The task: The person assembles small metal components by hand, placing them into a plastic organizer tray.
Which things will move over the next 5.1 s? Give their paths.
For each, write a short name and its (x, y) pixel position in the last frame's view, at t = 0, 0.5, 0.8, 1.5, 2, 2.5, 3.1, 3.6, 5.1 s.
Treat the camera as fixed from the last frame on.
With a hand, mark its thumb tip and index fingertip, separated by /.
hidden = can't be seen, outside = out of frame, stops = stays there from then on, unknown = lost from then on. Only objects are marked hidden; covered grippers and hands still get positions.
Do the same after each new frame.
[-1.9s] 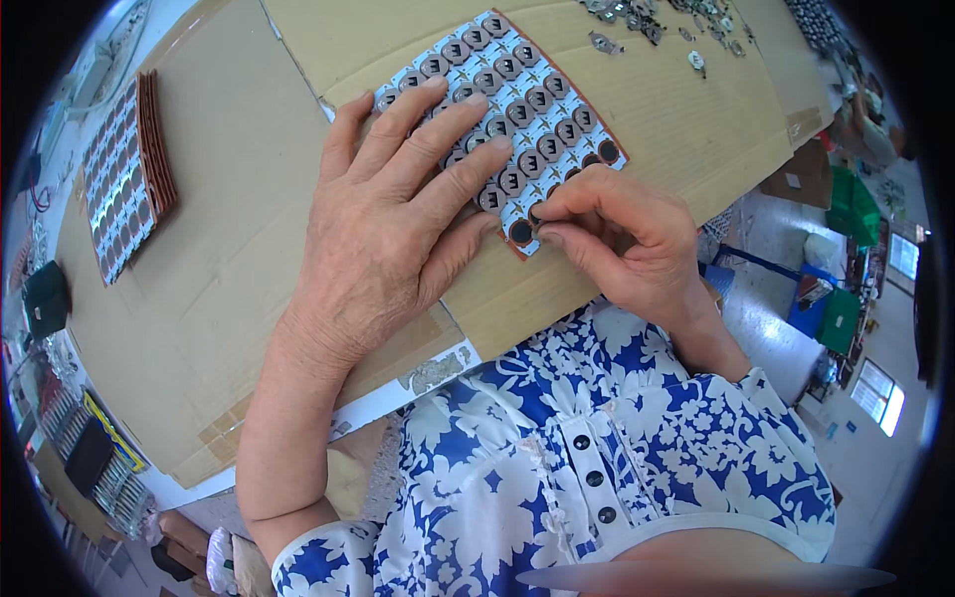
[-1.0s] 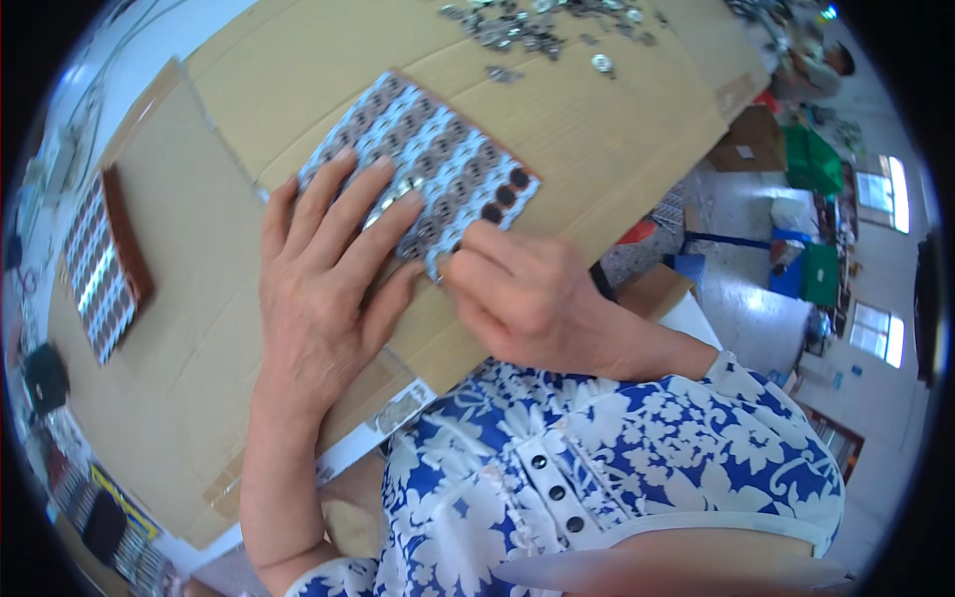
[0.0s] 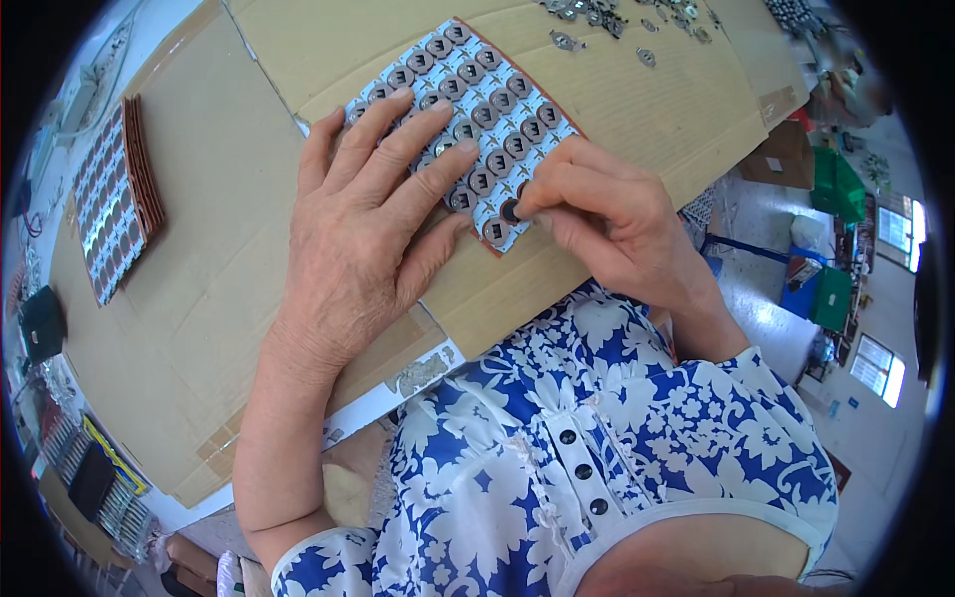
small round metal component: (528, 213) (509, 218) stops
small round metal component: (646, 58) (646, 58) (646, 58) (649, 55) (544, 194) (526, 197) stops
small round metal component: (561, 40) (561, 40) (561, 40) (561, 40) (561, 40) (561, 40) (568, 61) (593, 90) (545, 178)
right hand: (552, 215)/(537, 209) (533, 221)/(510, 206) (530, 216)/(528, 199) (650, 62)/(654, 57) (561, 199)/(546, 186) (541, 206)/(542, 189) (580, 65)/(572, 50) (628, 86)/(623, 71) (558, 182)/(549, 169)

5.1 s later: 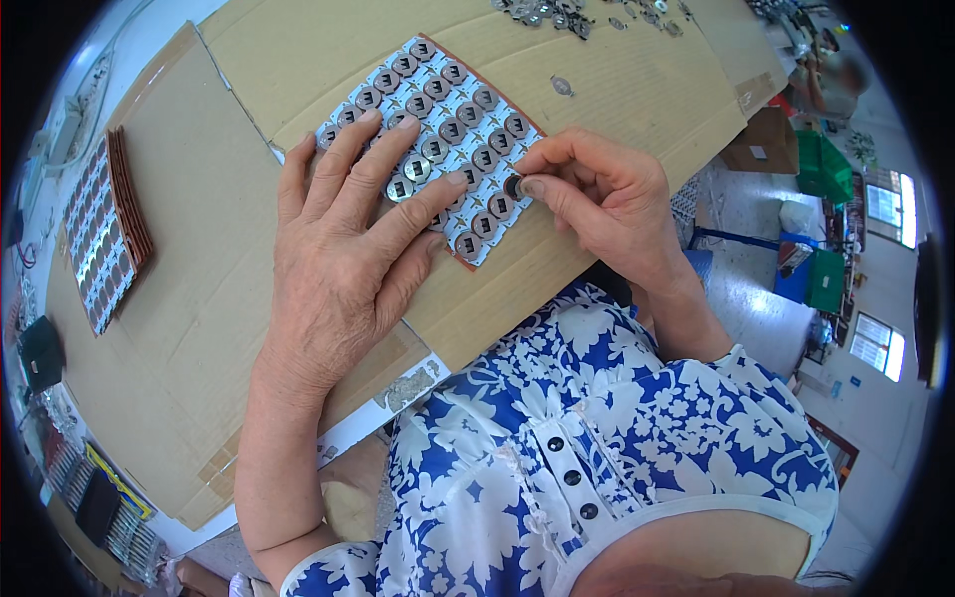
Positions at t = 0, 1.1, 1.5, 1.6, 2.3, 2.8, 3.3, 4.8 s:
small round metal component: (561, 87) (562, 84) (568, 107) (571, 106) (569, 121) (538, 175) (523, 181) (515, 195)
right hand: (531, 188)/(521, 175) (564, 98)/(563, 82) (574, 101)/(565, 99) (582, 105)/(570, 96) (578, 127)/(570, 115) (551, 168)/(540, 161) (534, 193)/(533, 176) (636, 112)/(638, 103)

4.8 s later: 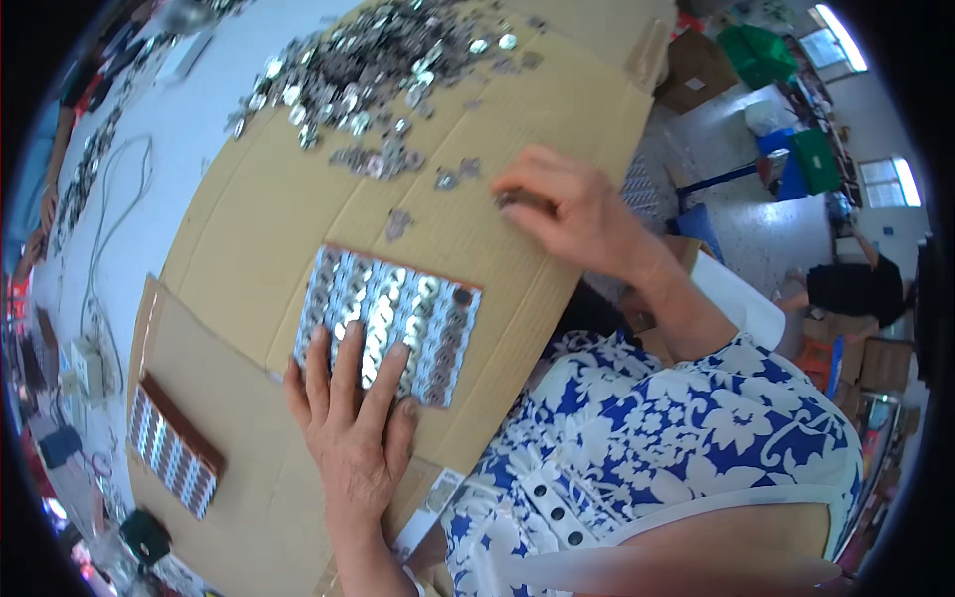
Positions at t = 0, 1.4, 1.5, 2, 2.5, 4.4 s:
light blue tray filled with metal parts: (384, 328) (377, 331) (378, 333) (378, 328) (378, 340) (144, 470)
small round metal component: (504, 199) (459, 304) (458, 316) (459, 307) (459, 316) hidden
left hand: (402, 402)/(397, 354) (440, 414)/(440, 360) (439, 413)/(440, 359) (441, 412)/(439, 358) (446, 415)/(427, 364) (185, 481)/(158, 482)
right hand: (515, 201)/(514, 190) (470, 304)/(464, 296) (467, 308)/(459, 302) (469, 316)/(455, 308) (452, 245)/(431, 223) (610, 187)/(614, 183)

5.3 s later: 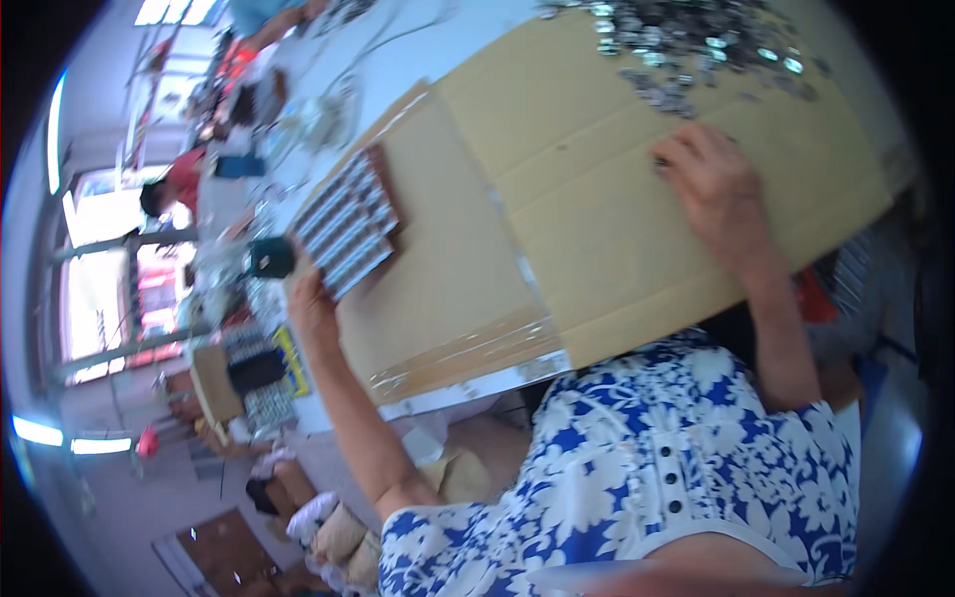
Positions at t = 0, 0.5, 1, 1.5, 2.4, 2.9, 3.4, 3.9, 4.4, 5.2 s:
light blue tray filled with metal parts: (343, 225) (354, 218) (351, 207) (360, 206) (389, 201) stops
light blue tray with dark empty slots: hidden hidden hidden (374, 194) (650, 262) (682, 274) (702, 281) (713, 279) stops
small round metal component: (660, 163) (680, 165) (673, 166) (680, 164) (698, 204) (690, 203) (674, 168) (654, 227) (653, 227) (662, 227)
left hand: (316, 267)/(320, 259) (320, 241)/(325, 250) (321, 226)/(324, 235) (386, 181)/(340, 176) (625, 349)/(631, 262) (672, 353)/(679, 277) (685, 369)/(700, 285) (693, 364)/(705, 299) stops
right hand: (680, 169)/(671, 150) (695, 165)/(693, 153) (691, 169)/(692, 161) (691, 165)/(691, 153) (703, 203)/(690, 181) (697, 208)/(687, 194) (682, 169)/(682, 163) (668, 228)/(660, 222) (667, 225)/(659, 216) (693, 211)/(683, 194)

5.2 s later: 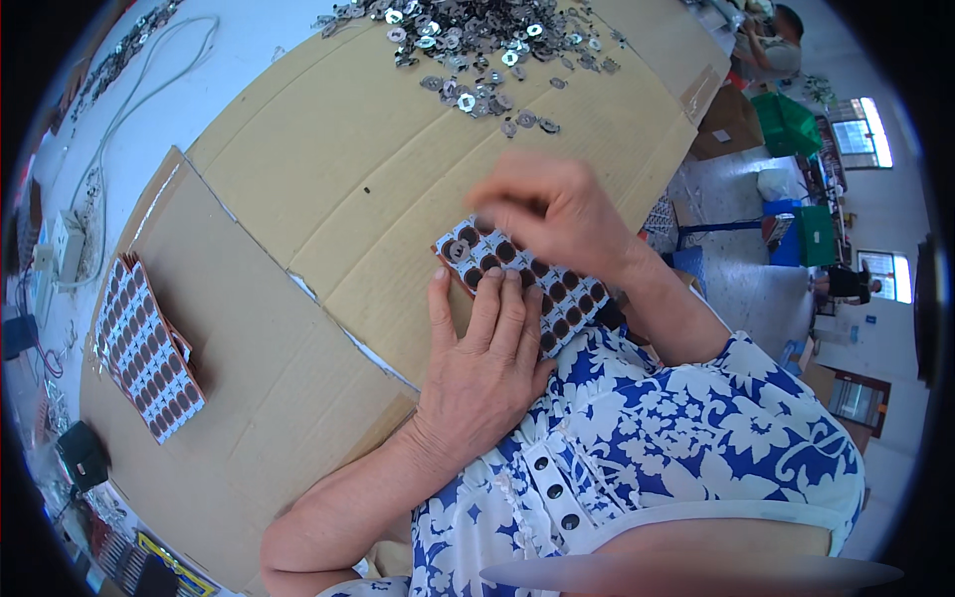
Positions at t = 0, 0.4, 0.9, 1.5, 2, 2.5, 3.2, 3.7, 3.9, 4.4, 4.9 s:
small round metal component: (507, 128) (503, 114) (492, 149) (442, 198) (432, 194) (432, 211) stops
right hand: (489, 218)/(474, 204) (519, 124)/(512, 114) (513, 135)/(495, 123) (453, 153)/(437, 151) (442, 202)/(452, 182) (482, 177)/(472, 164) (492, 197)/(493, 187) (481, 249)/(477, 237) (476, 244)/(473, 235) (468, 253)/(469, 240) (475, 251)/(475, 229)

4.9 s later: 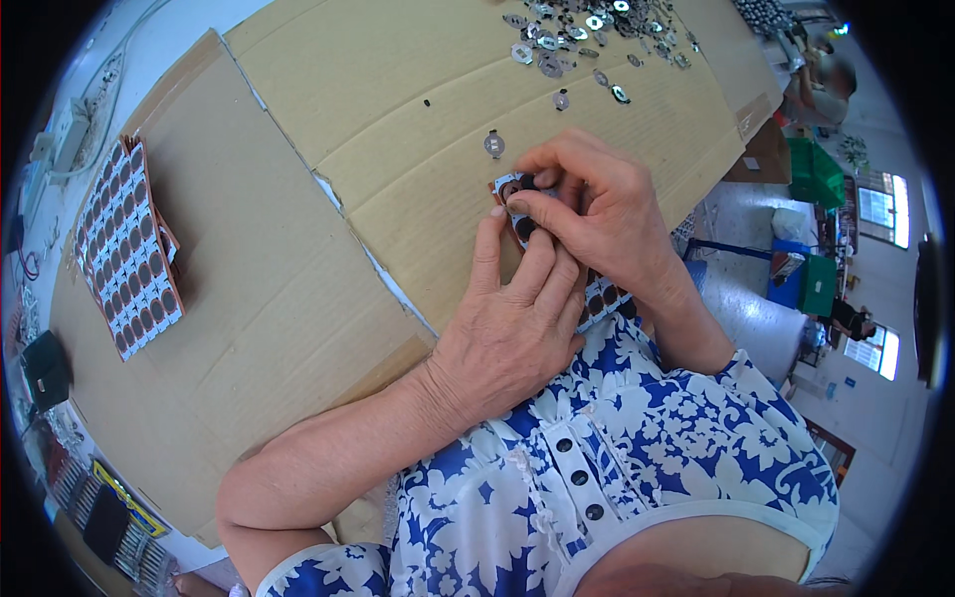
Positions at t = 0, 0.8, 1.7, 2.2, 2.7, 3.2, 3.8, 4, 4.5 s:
small round metal component: (494, 145) (473, 149) (525, 190) stops
small round metal component: (561, 100) (561, 100) (561, 100) (561, 100) (560, 165) (538, 175) (537, 178) (540, 167) (542, 179)
right hand: (524, 200)/(530, 177) (495, 157)/(494, 145) (537, 192)/(537, 179) (555, 153)/(555, 140) (578, 171)/(565, 161) (549, 174)/(516, 136) (547, 176)/(525, 145) (544, 177)/(532, 150) (552, 180)/(552, 171)

